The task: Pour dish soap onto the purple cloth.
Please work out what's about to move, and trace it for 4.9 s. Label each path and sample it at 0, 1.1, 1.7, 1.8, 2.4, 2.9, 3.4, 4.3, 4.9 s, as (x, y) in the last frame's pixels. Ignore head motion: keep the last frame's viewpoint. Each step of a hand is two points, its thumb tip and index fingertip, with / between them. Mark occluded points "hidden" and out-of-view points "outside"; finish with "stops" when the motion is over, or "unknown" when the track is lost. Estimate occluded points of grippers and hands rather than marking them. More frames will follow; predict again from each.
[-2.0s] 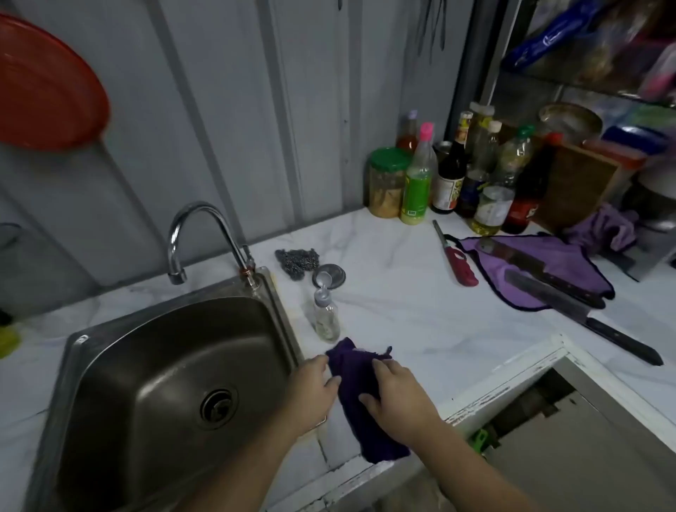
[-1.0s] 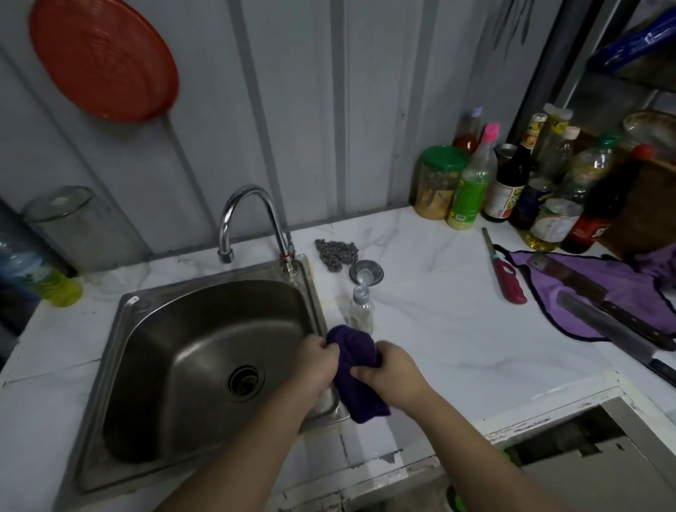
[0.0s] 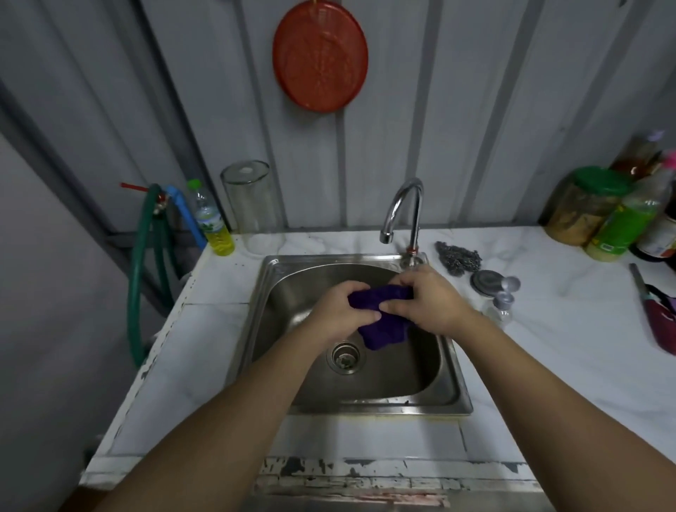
dark purple cloth: (382, 316) (389, 289) (406, 291) stops
small clear flip-cap soap bottle: (497, 312) (497, 312) (492, 316) (490, 315) (461, 266) (430, 249) (428, 245) (441, 252) (487, 315)
left hand: (379, 317)/(370, 288) (382, 272)/(381, 273) (401, 275)/(392, 276) (400, 275)/(392, 278) (396, 280)/(394, 280) (388, 278)/(393, 283) (389, 279)/(393, 283) (396, 273)/(388, 279) (407, 285)/(398, 278)
right hand: (382, 305)/(386, 294) (477, 332)/(504, 338) (477, 325)/(493, 318) (480, 323)/(492, 319) (482, 277)/(469, 251) (452, 243)/(432, 234) (447, 242)/(427, 232) (450, 269)/(448, 247) (474, 326)/(489, 319)

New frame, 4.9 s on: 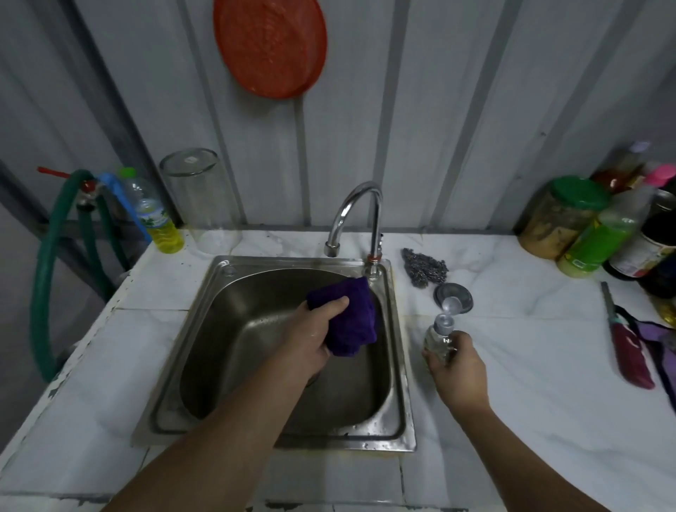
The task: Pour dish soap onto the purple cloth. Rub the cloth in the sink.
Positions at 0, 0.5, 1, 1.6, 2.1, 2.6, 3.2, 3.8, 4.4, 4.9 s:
dark purple cloth: (348, 315) (365, 316) (338, 306) (326, 338) (318, 325) (315, 333) (316, 321) (316, 307) (312, 295) (306, 290)
left hand: (351, 305)/(344, 295) (364, 304)/(358, 295) (312, 281)/(323, 290) (314, 292)/(328, 302) (315, 280)/(322, 291) (314, 292)/(319, 305) (304, 282)/(312, 296) (303, 294)/(308, 291) (306, 292)/(315, 301) (302, 281)/(309, 293)
right hand: (426, 350)/(442, 343) (439, 355)/(473, 333) (331, 306)/(343, 304) (327, 267)/(324, 290) (334, 269)/(324, 293) (328, 282)/(317, 299) (340, 281)/(323, 298) (331, 287)/(320, 308) (299, 285)/(302, 303) (299, 285)/(298, 304)

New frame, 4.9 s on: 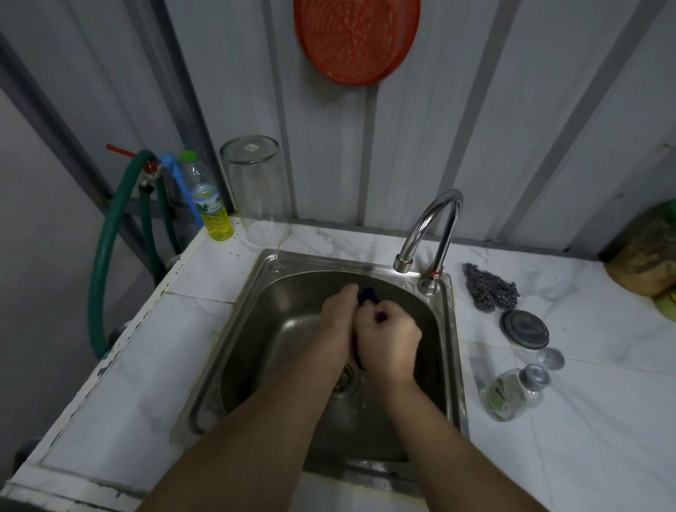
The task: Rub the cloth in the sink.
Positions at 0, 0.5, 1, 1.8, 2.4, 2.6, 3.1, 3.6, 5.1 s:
dark purple cloth: (367, 304) (360, 302) (365, 321) (365, 326) (371, 341) (374, 322) (363, 316) (370, 314) (367, 310)
left hand: (360, 292)/(367, 307) (354, 297)/(366, 310) (345, 263)/(361, 287) (342, 293)/(362, 320) (359, 294)/(382, 313) (339, 284)/(365, 298) (357, 288)/(379, 295) (353, 282)/(377, 297) (362, 291)/(384, 306)
right hand: (362, 299)/(358, 321) (365, 292)/(361, 313) (372, 300)/(364, 315) (360, 314)/(357, 344) (383, 282)/(376, 308) (412, 280)/(405, 305) (400, 290)/(385, 288) (378, 290)/(375, 302) (385, 281)/(379, 306)

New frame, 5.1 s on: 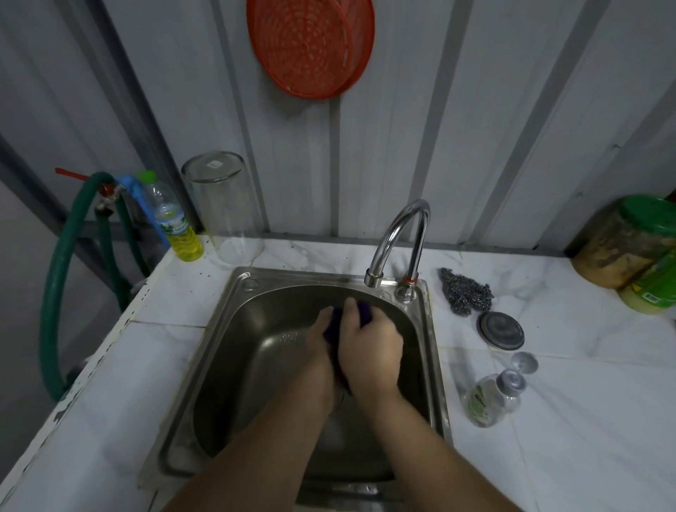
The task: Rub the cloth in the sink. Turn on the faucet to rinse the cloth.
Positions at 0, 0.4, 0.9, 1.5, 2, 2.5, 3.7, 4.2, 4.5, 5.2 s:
dark purple cloth: (342, 327) (371, 342) (357, 338) (372, 324) (382, 321) (382, 321) (370, 323) (365, 325) (358, 323) (354, 335)
left hand: (336, 307)/(359, 321) (357, 321)/(362, 335) (368, 313)/(374, 321) (373, 308)/(361, 308) (381, 307)/(377, 306) (379, 305)/(375, 304) (367, 307)/(359, 307) (360, 308)/(358, 309) (341, 301)/(351, 308) (348, 294)/(360, 312)
right hand: (357, 297)/(354, 322) (407, 282)/(396, 305) (364, 351)/(355, 323) (442, 272)/(446, 273) (423, 251)/(419, 258) (427, 253)/(423, 259) (435, 263)/(428, 262) (441, 258)/(438, 248) (403, 279)/(406, 265) (353, 302)/(356, 307)

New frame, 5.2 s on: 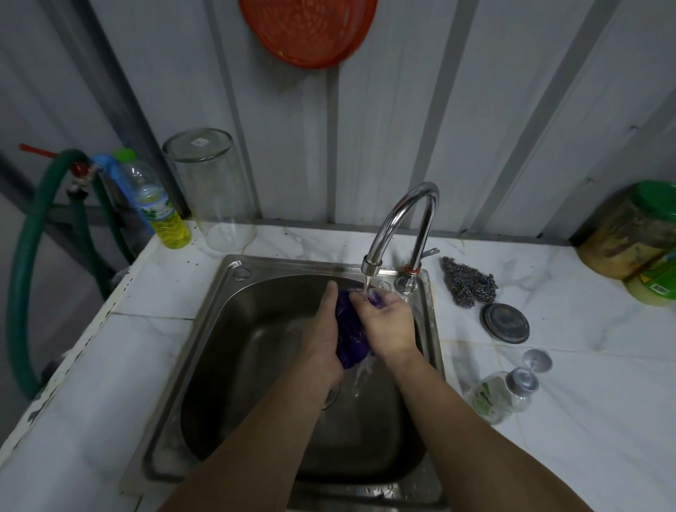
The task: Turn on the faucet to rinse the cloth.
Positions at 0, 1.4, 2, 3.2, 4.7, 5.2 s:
dark purple cloth: (353, 329) (367, 336) (347, 321) (364, 325) (356, 309) (371, 321)
left hand: (347, 285)/(359, 304) (353, 297)/(371, 324) (334, 286)/(354, 306) (356, 297)/(367, 303) (336, 283)/(345, 291) (367, 283)/(371, 293)
right hand: (352, 294)/(355, 299) (360, 288)/(359, 295) (343, 300)/(341, 308) (384, 282)/(377, 303) (345, 311)/(341, 312) (382, 284)/(380, 302)

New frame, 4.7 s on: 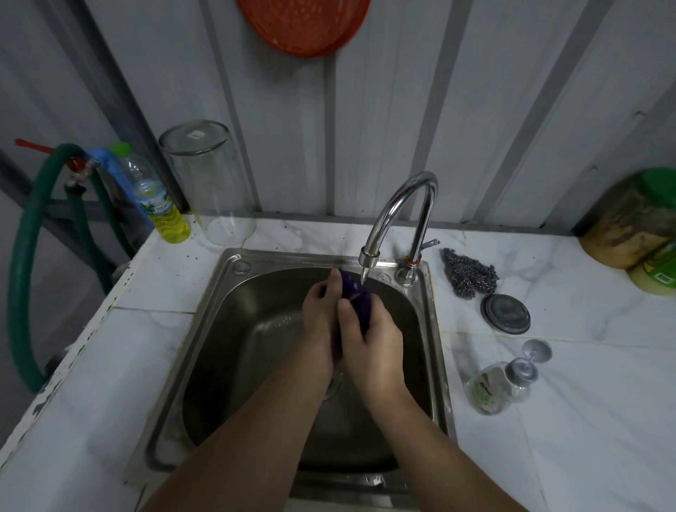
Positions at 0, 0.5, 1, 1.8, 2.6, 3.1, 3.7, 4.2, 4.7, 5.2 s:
dark purple cloth: (355, 301) (370, 313) (362, 305) (356, 298) (354, 289) (362, 311) (367, 316) (366, 316) (362, 323) (361, 312)
left hand: (335, 275)/(344, 283) (365, 275)/(370, 285) (342, 286)/(342, 289) (352, 275)/(361, 293) (347, 269)/(359, 279) (352, 278)/(359, 289) (344, 274)/(357, 291) (353, 302)/(350, 312) (362, 316)/(352, 309) (359, 310)/(347, 303)
right hand: (343, 303)/(339, 304) (381, 276)/(379, 293) (378, 282)/(376, 287) (334, 292)/(339, 305) (337, 281)/(341, 298) (373, 280)/(362, 309) (383, 273)/(375, 298) (380, 288)/(391, 287) (412, 289)/(399, 283) (433, 237)/(436, 245)

